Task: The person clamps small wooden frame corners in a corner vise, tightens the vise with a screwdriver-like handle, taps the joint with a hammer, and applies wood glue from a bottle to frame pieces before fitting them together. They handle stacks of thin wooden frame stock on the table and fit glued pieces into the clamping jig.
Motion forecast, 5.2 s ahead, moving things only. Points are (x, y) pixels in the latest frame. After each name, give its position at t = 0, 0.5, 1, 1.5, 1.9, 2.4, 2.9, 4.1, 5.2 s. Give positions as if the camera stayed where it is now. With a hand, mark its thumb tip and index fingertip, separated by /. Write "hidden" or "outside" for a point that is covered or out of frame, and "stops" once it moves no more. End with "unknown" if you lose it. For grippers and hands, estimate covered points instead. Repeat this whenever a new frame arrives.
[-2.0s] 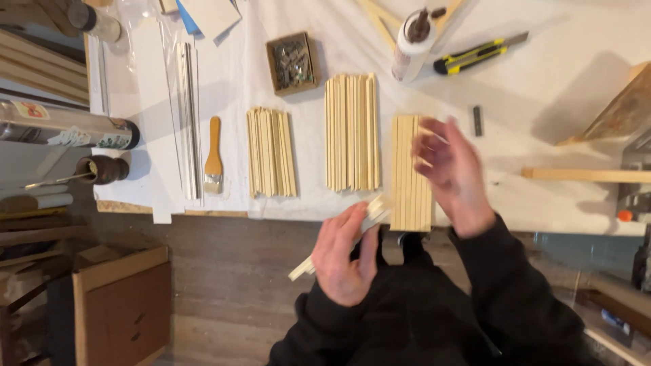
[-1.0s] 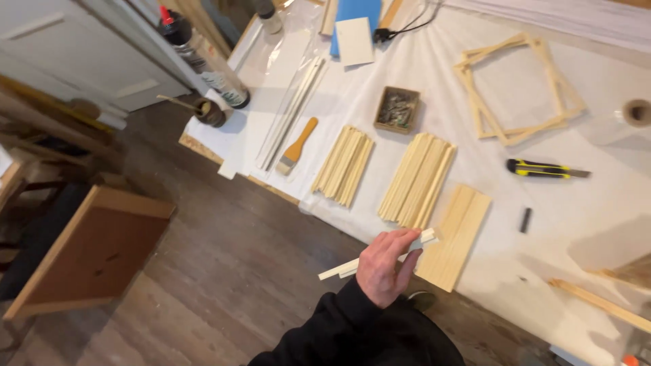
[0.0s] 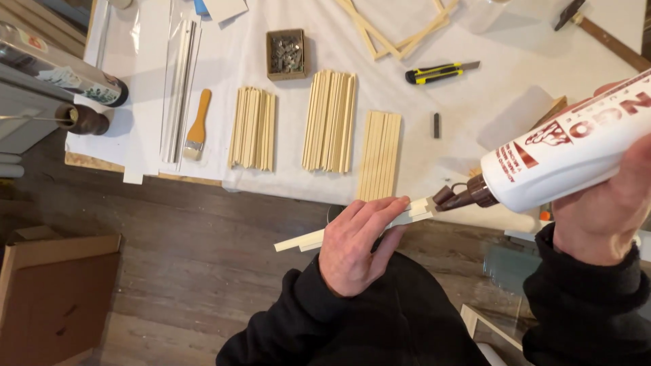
white glue bottle with brown nozzle: (575, 144) (564, 148) (553, 142) (528, 61) (419, 61) (400, 47) stops
longer thin wooden frame strip: (353, 226) (353, 225) (347, 223) (328, 204) (270, 198) (269, 181) (377, 201) (616, 295) (590, 273)
shorter thin wooden frame strip: (365, 231) (366, 230) (360, 228) (339, 208) (281, 198) (279, 184) (387, 209) (630, 306) (605, 283)
left hand: (400, 230)/(403, 198) (405, 230)/(408, 197) (400, 225)/(404, 194) (375, 210)/(376, 178) (314, 195)/(308, 165) (309, 182)/(304, 152) (418, 216)/(429, 185) outside (630, 288)/outside
right hand: (650, 154)/(587, 122) (621, 152)/(592, 115) (601, 139)/(579, 105) (582, 50)/(565, 26) (414, 75)/(412, 58) (383, 80)/(377, 78) (486, 219)/(466, 196) outside outside

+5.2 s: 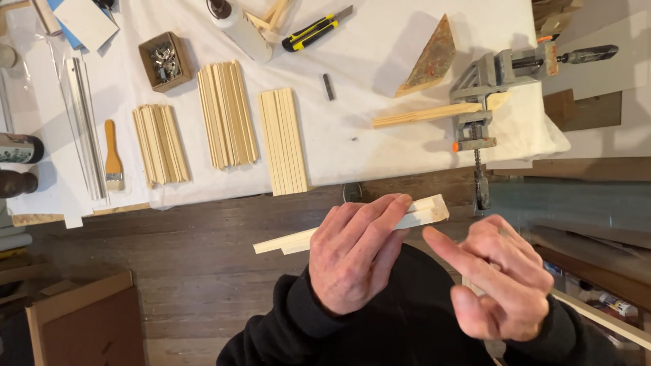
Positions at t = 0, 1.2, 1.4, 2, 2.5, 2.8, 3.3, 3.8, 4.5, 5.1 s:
longer thin wooden frame strip: (349, 226) (355, 223) (355, 224) (363, 222) (353, 200) (383, 182) (482, 138) (495, 50) (485, 48) (494, 40)
shorter thin wooden frame strip: (364, 233) (367, 232) (367, 234) (373, 234) (362, 209) (391, 193) (488, 163) (439, 113) (438, 119) (434, 117)
left hand: (402, 229)/(405, 195) (402, 235)/(403, 199) (400, 235)/(402, 199) (405, 239)/(405, 206) (395, 208)/(398, 175) (430, 211)/(452, 189) (487, 187)/(515, 176) (442, 117)/(459, 99) (435, 119)/(445, 114) (426, 74)/(440, 56)
right hand: (465, 268)/(450, 225) (498, 258)/(468, 211) (524, 269)/(487, 223) (524, 273)/(465, 218) (535, 208)/(473, 175) (486, 167)/(478, 125) (480, 135)/(461, 92) (490, 48)/(509, 5) (475, 45)/(495, 1) (520, 34)/(499, 34)

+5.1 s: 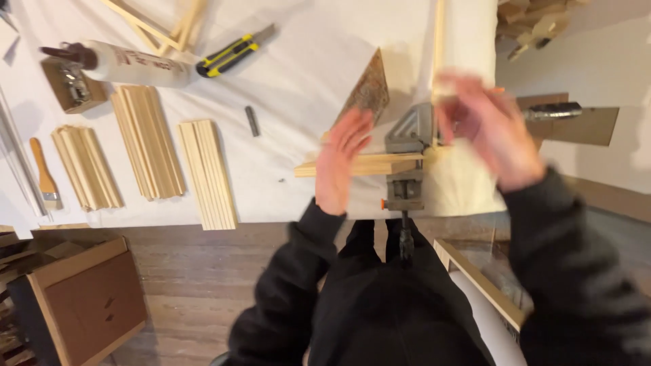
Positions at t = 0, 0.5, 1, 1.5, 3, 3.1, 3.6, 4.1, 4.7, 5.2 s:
longer thin wooden frame strip: (437, 71) (437, 71) (437, 71) (437, 71) (442, 61) (442, 61) (443, 62) (446, 57) (445, 58) (429, 65)
rusty triangular plate: (367, 94) (367, 94) (367, 94) (367, 94) (394, 93) (406, 100) (424, 106) (430, 105) (425, 108) (417, 121)
left hand: (326, 149)/(356, 114) (224, 280)/(301, 160) (147, 337)/(211, 221) (103, 360)/(169, 242) (373, 110)/(372, 80) (384, 114)/(386, 81) (403, 117)/(410, 87) (409, 118)/(417, 83) (403, 122)/(409, 91) (341, 171)/(354, 143)
right hand: (459, 91)/(441, 81) (363, 303)/(351, 242) outside/(288, 287) outside/(261, 312) (442, 72)/(457, 48) (438, 76)/(452, 45) (439, 75)/(441, 46) (443, 67)/(446, 38) (445, 66)/(447, 40) (423, 150)/(398, 117)

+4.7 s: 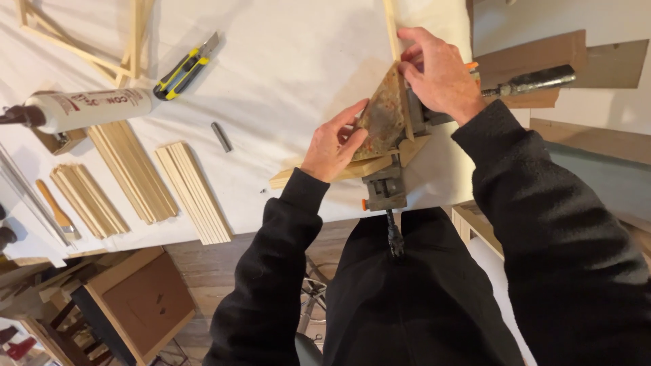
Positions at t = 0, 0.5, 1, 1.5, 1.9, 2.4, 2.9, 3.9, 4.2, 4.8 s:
longer thin wooden frame strip: (398, 61) (373, 81) stops
shorter thin wooden frame strip: (351, 161) (340, 164) (341, 163) (334, 166) stops
rusty triangular plate: (384, 119) (365, 143) (351, 152) (349, 145) (346, 141) (349, 128) (348, 135) (347, 135) (349, 137) (367, 130)
black vise screw handle: (396, 241) (396, 241) (396, 241) (396, 241) (396, 241) (385, 250) (384, 255) (387, 249) (388, 246) (382, 245)
left hand: (364, 134)/(366, 100) (312, 189)/(319, 161) (309, 190)/(319, 163) (317, 189)/(326, 178) (344, 187)/(363, 171) (353, 184)/(358, 174) (354, 183)/(357, 175) (356, 184)/(357, 175) (357, 186)/(358, 175) (393, 192)/(396, 156)
right hand: (402, 66)/(401, 36) (386, 165)/(353, 134) (381, 165)/(344, 140) (377, 152)/(359, 128) (379, 148)/(365, 127) (373, 254)/(396, 241) (395, 246)/(376, 243) (398, 248)/(373, 248) (397, 247)/(378, 250) (402, 59)/(414, 38)

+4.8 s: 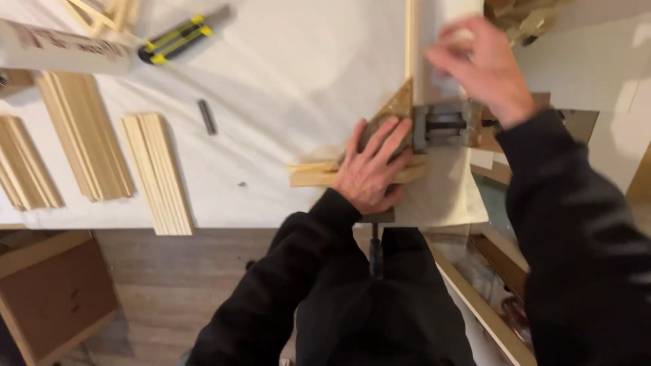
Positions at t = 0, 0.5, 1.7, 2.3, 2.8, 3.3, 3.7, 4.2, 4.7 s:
longer thin wooden frame strip: (410, 69) (413, 53) (403, 57) stops
rusty triangular plate: (392, 120) (389, 112) (389, 107) (383, 111) (384, 108) (384, 112) (380, 113) (384, 109) (383, 95)
black vise screw handle: (376, 259) (376, 259) (376, 259) (376, 259) (376, 259) (376, 259) (376, 259) (376, 259) (375, 246)
black vise screw handle: hidden hidden (536, 100) (539, 99) (534, 96) (528, 106) (523, 109) (549, 79) (549, 79)
left hand: (397, 194)/(407, 156) (399, 182)/(407, 147) (396, 176)/(406, 145) (391, 178)/(403, 146) (392, 178)/(401, 146) (389, 181)/(400, 149) (390, 182)/(400, 151) (391, 176)/(395, 149) (396, 163)/(400, 136)
right hand: (432, 59)/(444, 42) (414, 34)/(432, 22) (528, 121)/(526, 101) (522, 125)/(523, 98) (514, 116)/(516, 99) (516, 109)/(507, 116) (485, 124)/(502, 115) (472, 193)/(477, 187) (381, 237)/(371, 254)

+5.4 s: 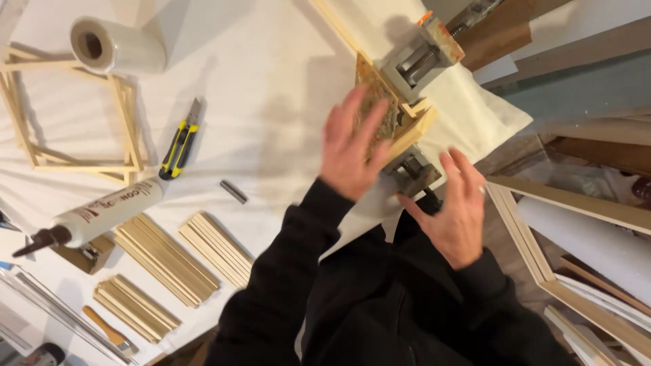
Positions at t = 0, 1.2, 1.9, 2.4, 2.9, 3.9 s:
shorter thin wooden frame strip: (387, 148) (374, 157) stops
pointed wooden spacer block: (395, 148) (378, 164) stops
left hand: (381, 145)/(378, 110) (338, 183)/(344, 173) (335, 184)/(345, 169) (335, 184)/(344, 170) stops
right hand: (405, 199)/(444, 156) (396, 180)/(412, 142) (398, 179)/(415, 142) (398, 180)/(414, 142) (418, 125)/(439, 115) (432, 142)/(446, 113)

